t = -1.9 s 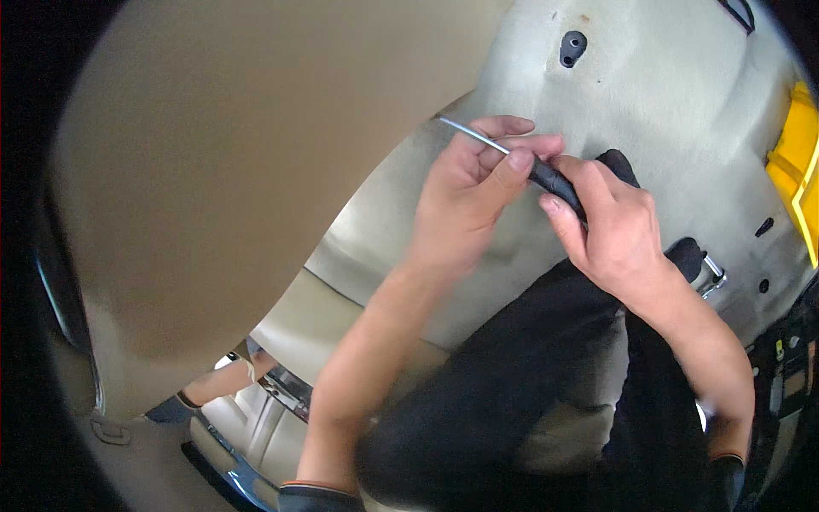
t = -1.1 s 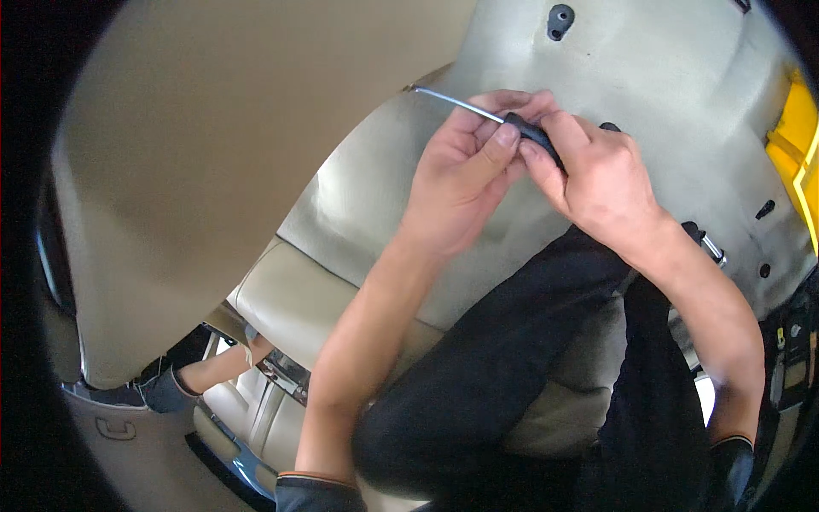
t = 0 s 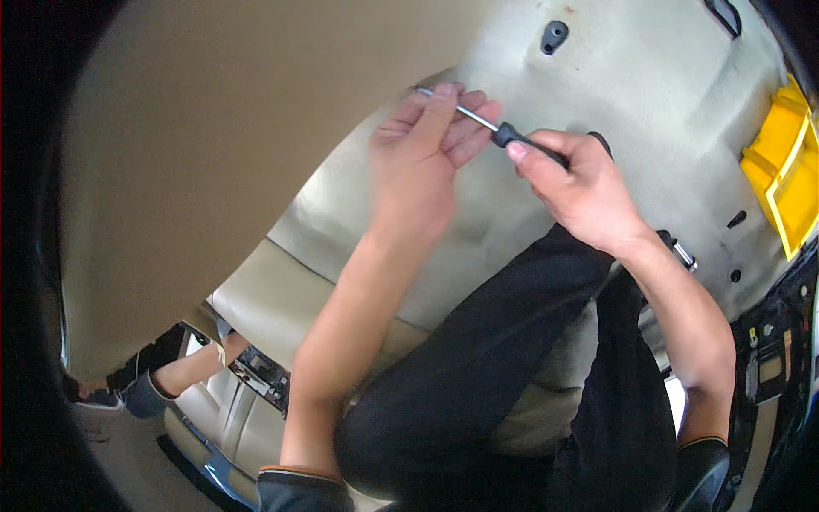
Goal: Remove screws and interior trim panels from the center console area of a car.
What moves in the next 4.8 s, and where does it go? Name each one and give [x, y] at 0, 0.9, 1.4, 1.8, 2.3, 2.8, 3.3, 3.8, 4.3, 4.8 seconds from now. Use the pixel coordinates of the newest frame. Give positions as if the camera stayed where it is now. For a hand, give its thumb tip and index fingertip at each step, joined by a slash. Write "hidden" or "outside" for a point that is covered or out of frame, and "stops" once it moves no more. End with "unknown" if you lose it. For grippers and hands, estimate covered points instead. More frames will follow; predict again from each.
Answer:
black and yellow screwdriver: [505, 134] [490, 118] [488, 126] [622, 163] stops
left hand: [447, 90]/[465, 101] [394, 91]/[417, 79] [369, 95]/[395, 79] [478, 142]/[486, 156] [481, 151]/[484, 157] [495, 147]/[502, 153] [536, 170]/[562, 193] [546, 198]/[557, 191] [554, 214]/[561, 202] [545, 196]/[551, 202]
right hand: [517, 148]/[525, 173] [531, 148]/[537, 123] [531, 171]/[534, 141] [693, 175]/[703, 161] [751, 159]/[747, 157] [769, 163]/[767, 164] [567, 238]/[575, 229] [647, 297]/[648, 299] [617, 292]/[641, 291] [684, 148]/[700, 149]

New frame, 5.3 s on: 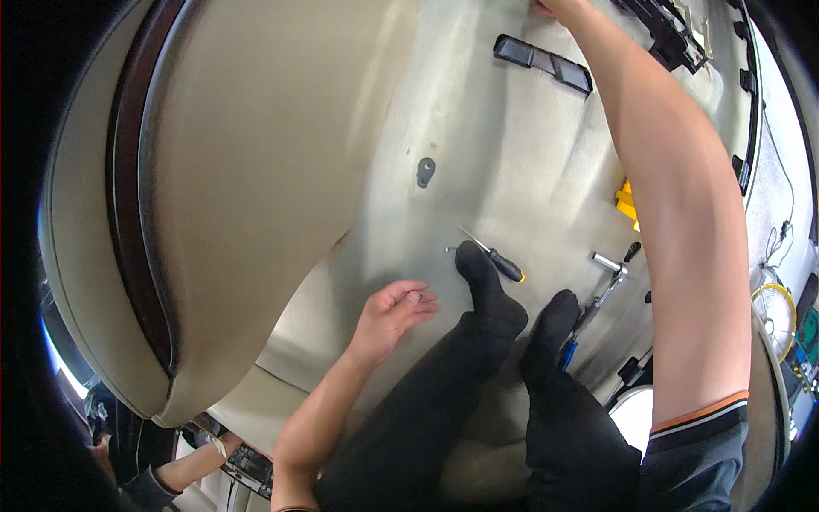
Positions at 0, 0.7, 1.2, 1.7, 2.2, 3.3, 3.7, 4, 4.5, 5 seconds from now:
black-handled ratchet with extension: [571, 23] [566, 145] [447, 252] [441, 260] [436, 269] [445, 269] [450, 271] [461, 277] [478, 347] [471, 350]
small chrome bit socket: hidden [603, 98] [389, 264] [386, 259] [386, 269] [391, 263] [397, 264] [405, 271] [420, 310] [421, 310]
left hand: [414, 292]/[426, 289] [383, 266]/[392, 264] [372, 265]/[384, 261] [366, 266]/[377, 262] [363, 265]/[374, 261] [364, 267]/[373, 261] [367, 266]/[377, 260] [375, 271]/[386, 266] [394, 301]/[406, 297] [405, 305]/[419, 292]
right hand: outside [550, 108]/[531, 125] [431, 259]/[435, 242] [425, 264]/[432, 253] [421, 275]/[429, 259] [429, 266]/[440, 268] [433, 272]/[444, 273] [445, 275]/[451, 278] [466, 308]/[459, 303] [467, 320]/[470, 315]

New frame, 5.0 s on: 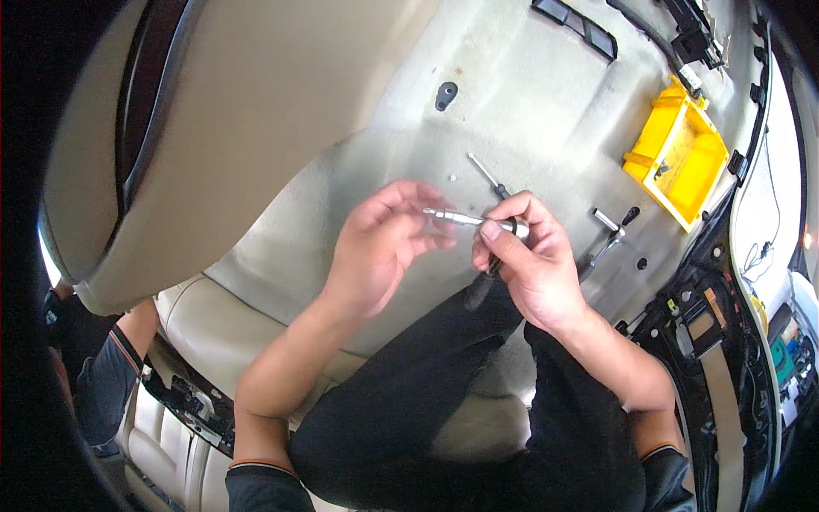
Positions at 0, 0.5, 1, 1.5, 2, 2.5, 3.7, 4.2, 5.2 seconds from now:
black-handled ratchet with extension: [500, 253] [513, 251] [504, 252] [627, 258] [606, 281] [604, 286] [601, 224] [561, 157] [608, 249]
small chrome bit socket: [438, 214] [450, 220] [436, 218] [211, 282] [116, 319] [114, 332] hidden hidden hidden
left hand: [422, 204]/[437, 194] [453, 233]/[467, 224] [421, 211]/[440, 215] [193, 292]/[208, 287] [112, 324]/[115, 313] [112, 338]/[115, 330] [402, 227]/[416, 215] [413, 221]/[419, 204] [377, 188]/[381, 188]
right hand: [489, 228]/[491, 226] [473, 247]/[485, 231] [465, 247]/[472, 229] [610, 221]/[613, 225] [596, 249]/[602, 247] [597, 255]/[603, 251] [575, 210]/[576, 204] [552, 105]/[539, 116] [406, 209]/[408, 191]

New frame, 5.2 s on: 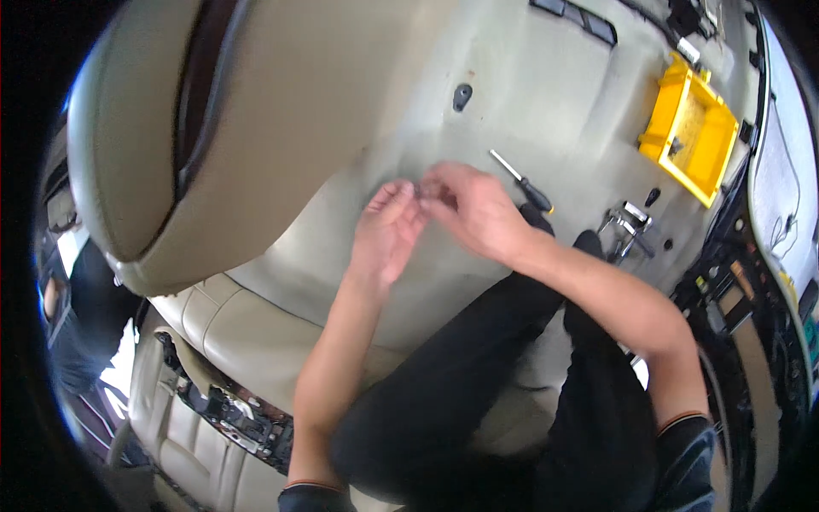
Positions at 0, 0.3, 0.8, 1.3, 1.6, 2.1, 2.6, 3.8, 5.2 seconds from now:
dark metal bolt: [417, 191] [384, 176] [383, 155] [429, 200] [451, 189] [481, 176] hidden hidden hidden
dark metal bolt: hidden hidden hidden hidden [425, 201] [430, 200] [426, 195] [357, 148] [356, 147]
left hand: [406, 189]/[409, 189] [369, 173]/[383, 167] [362, 169]/[368, 151] [417, 195]/[420, 196] [415, 197]/[418, 197] [420, 198]/[425, 193] [416, 193]/[417, 188] [355, 175]/[346, 143] [361, 179]/[343, 142]
right hand: [435, 206]/[435, 189] [394, 182]/[395, 168] [390, 164]/[392, 156] [434, 208]/[436, 199] [480, 193]/[481, 180] [491, 182]/[490, 170] [436, 204]/[437, 189] [366, 152]/[358, 153] [364, 151]/[357, 154]

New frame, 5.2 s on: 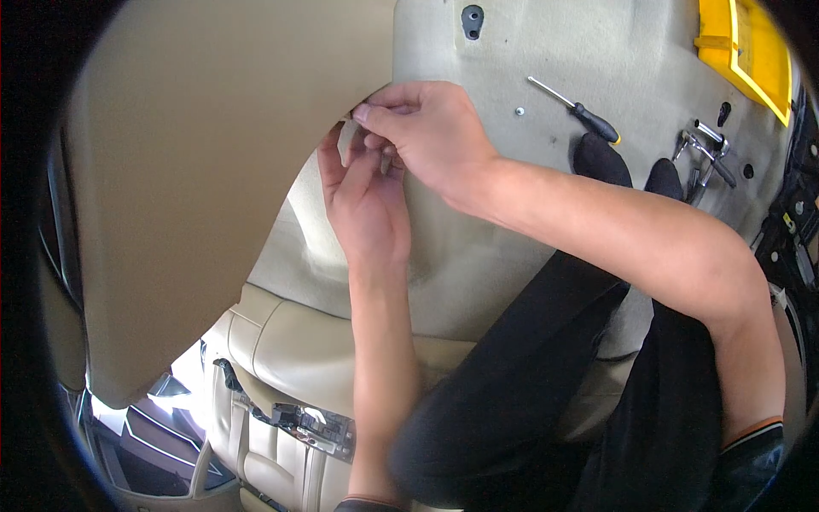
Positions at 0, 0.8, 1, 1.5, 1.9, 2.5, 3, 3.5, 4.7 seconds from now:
left hand: [371, 149]/[340, 112] [375, 154]/[341, 112] [374, 154]/[337, 113] [378, 154]/[341, 111] [373, 152]/[336, 111] [379, 156]/[338, 109] [379, 154]/[340, 112] [380, 154]/[343, 111] [430, 158]/[426, 141]
right hand: [365, 114]/[359, 120] [363, 116]/[360, 123] [362, 114]/[357, 121] [362, 116]/[364, 122] [361, 115]/[361, 126] [361, 116]/[363, 127] [363, 112]/[365, 133] [363, 113]/[364, 125] [767, 58]/[765, 63]

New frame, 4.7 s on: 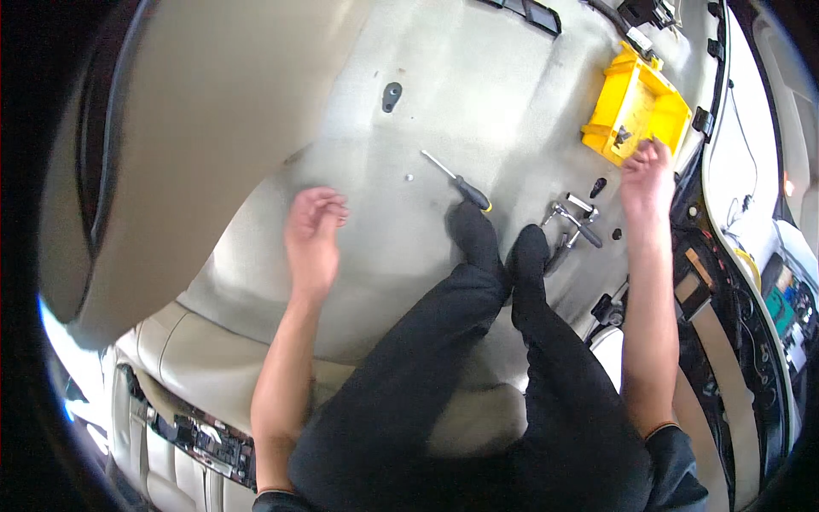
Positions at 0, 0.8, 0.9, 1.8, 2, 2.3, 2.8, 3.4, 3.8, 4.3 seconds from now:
black and yellow screwdriver: [459, 182] [452, 175] [469, 148] hidden hidden hidden hidden hidden hidden hidden
left hand: [325, 207]/[324, 191] [395, 189]/[386, 182] [395, 190]/[389, 182] unknown
right hand: [652, 135]/[648, 139] [453, 191]/[462, 180] [463, 172]/[475, 162] unknown

